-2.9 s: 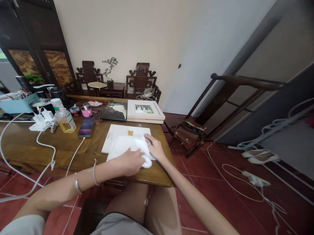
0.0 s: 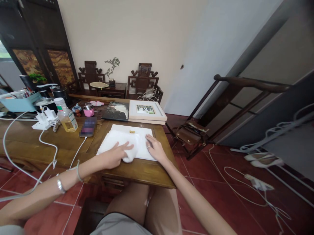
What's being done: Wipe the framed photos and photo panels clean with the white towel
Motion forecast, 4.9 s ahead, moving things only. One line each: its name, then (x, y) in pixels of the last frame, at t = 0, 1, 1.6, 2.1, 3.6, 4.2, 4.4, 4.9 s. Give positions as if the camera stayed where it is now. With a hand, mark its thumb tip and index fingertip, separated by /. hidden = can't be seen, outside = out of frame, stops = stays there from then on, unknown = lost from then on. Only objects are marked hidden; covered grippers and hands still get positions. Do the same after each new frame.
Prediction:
white folded towel: (118, 146) (112, 130) (111, 145) (125, 128) (128, 145) (138, 146) (133, 156) (136, 129)
left hand: (114, 157)/(127, 161) (111, 138)/(117, 142) (105, 158)/(117, 161) (128, 134)/(132, 137) (133, 158)/(140, 158) (144, 162)/(150, 161) (140, 175)/(146, 172) (140, 136)/(145, 137)
right hand: (147, 142)/(143, 137) (147, 142)/(143, 137) (147, 142)/(144, 137) (147, 142)/(143, 137) (147, 142)/(143, 137) (153, 136)/(150, 132) (150, 137)/(148, 133) (147, 143)/(143, 137)

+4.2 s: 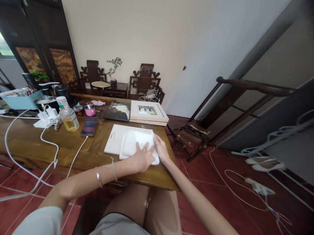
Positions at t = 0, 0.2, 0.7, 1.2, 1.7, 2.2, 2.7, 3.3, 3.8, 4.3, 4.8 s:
white folded towel: (139, 147) (134, 157) (137, 129) (130, 130) (130, 137) (130, 149) (120, 128) (113, 137) (115, 131) (111, 139) (130, 130)
left hand: (145, 163)/(151, 162) (141, 176)/(147, 173) (142, 137)/(146, 138) (135, 139)/(139, 140) (134, 147)/(140, 148) (134, 162)/(140, 162) (122, 136)/(130, 137) (112, 147)/(119, 152) (115, 142)/(122, 145) (110, 147)/(116, 151) (135, 137)/(140, 139)
right hand: (154, 137)/(152, 133) (152, 138)/(149, 134) (148, 143)/(144, 138) stops

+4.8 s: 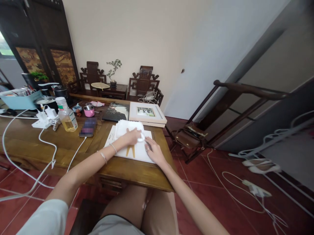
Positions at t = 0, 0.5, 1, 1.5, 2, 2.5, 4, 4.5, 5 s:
white folded towel: (129, 131) (128, 145) (130, 133) (128, 139) (136, 158) (132, 130) (130, 134) (126, 132) (112, 136)
left hand: (134, 138)/(138, 140) (130, 158)/(137, 160) (134, 144)/(140, 146) (133, 151)/(140, 153) (141, 175)/(148, 175) (140, 138)/(144, 140) (135, 146)/(139, 146) (132, 142)/(135, 145) (111, 148)/(116, 152)
right hand: (146, 145)/(142, 139) (147, 145)/(142, 139) (147, 145)/(142, 139) (147, 143)/(144, 138) (153, 138)/(147, 135) (146, 144)/(142, 141) stops

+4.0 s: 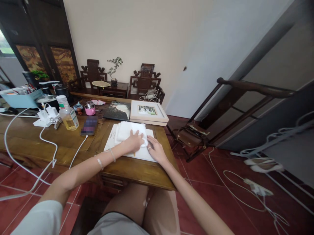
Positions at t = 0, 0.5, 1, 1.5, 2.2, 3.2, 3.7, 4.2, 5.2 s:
white folded towel: (131, 133) (127, 130) (113, 135) (114, 130) (110, 143) (127, 144) (131, 129) (130, 145) (138, 130)
left hand: (137, 144)/(141, 145) (133, 141)/(137, 143) (112, 146)/(117, 151) (114, 139)/(118, 144) (109, 152)/(112, 158) (132, 157)/(137, 159) (134, 138)/(140, 141) (137, 160)/(142, 160) (146, 137)/(147, 139)

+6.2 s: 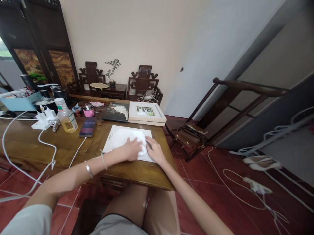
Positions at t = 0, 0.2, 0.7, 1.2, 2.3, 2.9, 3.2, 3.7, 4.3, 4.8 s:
white folded towel: (129, 142) (128, 129) (128, 142) (113, 132) (108, 148) (122, 126) (128, 132) (127, 136) (136, 153) (129, 132)
left hand: (135, 152)/(139, 153) (134, 136)/(138, 138) (135, 151)/(139, 154) (114, 141)/(118, 145) (104, 160)/(112, 166) (129, 130)/(129, 132) (133, 142)/(138, 144) (133, 147)/(139, 149) (144, 170)/(149, 168) (138, 141)/(140, 142)
right hand: (147, 145)/(142, 139) (146, 144)/(142, 139) (147, 146)/(142, 139) (145, 144)/(141, 139) (146, 144)/(142, 139) (146, 144)/(142, 139) (146, 144)/(142, 139) (146, 145)/(142, 139) (153, 138)/(149, 135) (147, 144)/(142, 140)

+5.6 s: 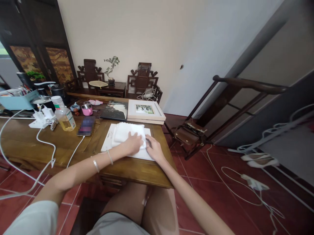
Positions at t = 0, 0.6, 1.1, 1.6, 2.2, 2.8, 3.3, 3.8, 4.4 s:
white folded towel: (128, 134) (127, 131) (127, 133) (110, 138) (113, 127) (109, 143) (122, 126) (125, 148) (130, 132)
left hand: (137, 147)/(140, 148) (134, 141)/(138, 141) (132, 142)/(135, 145) (110, 149)/(116, 153) (115, 135)/(119, 138) (107, 154)/(113, 160) (127, 132)/(131, 135) (129, 163)/(135, 164) (136, 143)/(142, 143)

